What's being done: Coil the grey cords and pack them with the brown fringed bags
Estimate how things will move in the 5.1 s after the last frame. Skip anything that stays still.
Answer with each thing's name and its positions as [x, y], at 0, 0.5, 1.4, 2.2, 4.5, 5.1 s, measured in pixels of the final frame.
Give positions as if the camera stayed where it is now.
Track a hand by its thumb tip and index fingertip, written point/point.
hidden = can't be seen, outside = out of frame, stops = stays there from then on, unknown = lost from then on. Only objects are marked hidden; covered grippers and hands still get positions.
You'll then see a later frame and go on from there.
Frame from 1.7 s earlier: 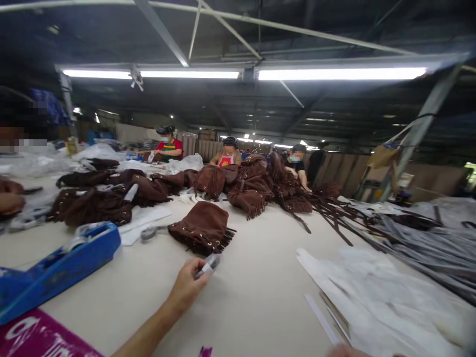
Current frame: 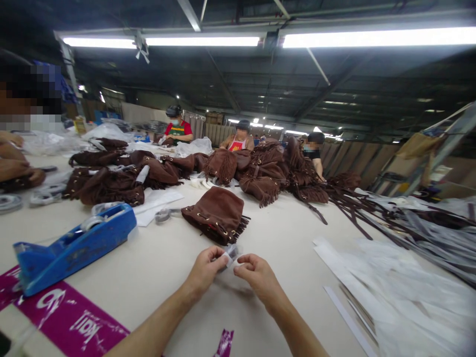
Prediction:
coiled grey cord: [231, 258] [227, 261] [231, 261] [225, 256] [296, 303] [296, 303]
brown fringed bag: [216, 215] [216, 215] [216, 215] [216, 215] [237, 224] [244, 224]
coiled grey cord: [163, 214] [163, 214] [163, 214] [163, 214] [189, 204] [185, 220]
left hand: [230, 257]/[226, 262] [230, 257]/[225, 265] [235, 271]/[231, 269] [226, 267]/[223, 249] [239, 237]/[243, 233] [240, 241]/[240, 245]
right hand: [234, 268]/[236, 264] [230, 267]/[236, 262] [235, 264]/[240, 273] [239, 262]/[241, 278] [278, 261]/[277, 248] [246, 224]/[248, 223]

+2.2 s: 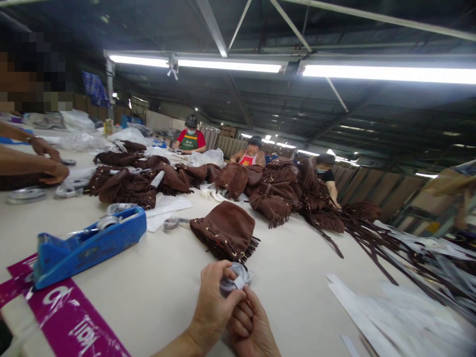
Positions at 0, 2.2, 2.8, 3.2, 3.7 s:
coiled grey cord: [235, 279] [313, 356] stops
brown fringed bag: [226, 231] [247, 243] [256, 246] [252, 247] [253, 254]
coiled grey cord: [171, 223] [198, 213] [193, 230] stops
left hand: [234, 290]/[233, 270] [247, 258]/[253, 254] [251, 263]/[249, 268] [238, 256]/[252, 280] [261, 283]/[259, 301]
right hand: [249, 288]/[248, 306] [291, 294]/[290, 278] [258, 245]/[259, 244] [246, 281]/[240, 282] [260, 284]/[258, 288]

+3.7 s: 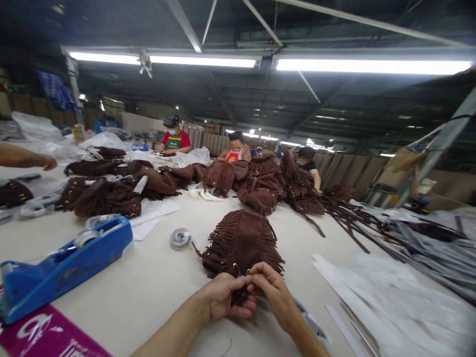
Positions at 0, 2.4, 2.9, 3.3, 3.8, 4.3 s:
brown fringed bag: [242, 247] [242, 258] [241, 258] [241, 258] [243, 259] [250, 251]
left hand: [251, 273]/[251, 290] [241, 283]/[239, 287] unknown
right hand: [250, 274]/[249, 278] outside outside outside outside [254, 356]/[243, 330]

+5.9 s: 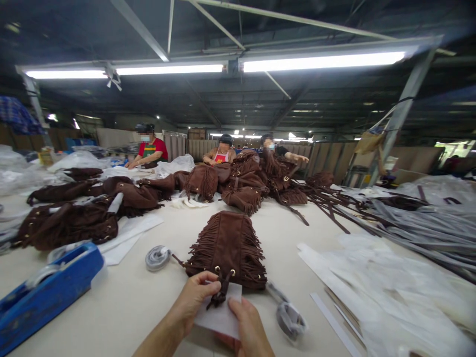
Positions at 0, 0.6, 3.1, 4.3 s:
left hand: [224, 286]/[219, 285] [221, 285]/[212, 279] [221, 293]/[216, 288] [215, 290]/[212, 292]
right hand: [227, 297]/[225, 298] [234, 286]/[225, 291] [224, 285]/[224, 299] [226, 283]/[230, 292]

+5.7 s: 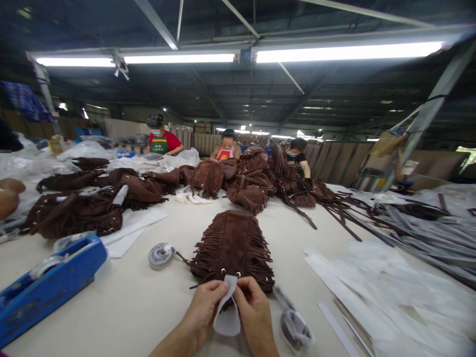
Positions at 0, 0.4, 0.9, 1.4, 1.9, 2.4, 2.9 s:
white tissue sheet: [227, 307] [220, 310] stops
left hand: [231, 282]/[232, 290] [228, 281]/[226, 293] [232, 284]/[229, 292] [230, 282]/[228, 289] [221, 275]/[228, 285] [226, 282]/[237, 291] [234, 288]/[235, 297]
right hand: [232, 286]/[233, 292] [226, 297]/[222, 290] [230, 298]/[234, 266] [230, 295]/[234, 265] [228, 301]/[216, 298] [229, 298]/[230, 280] [224, 309]/[225, 275]

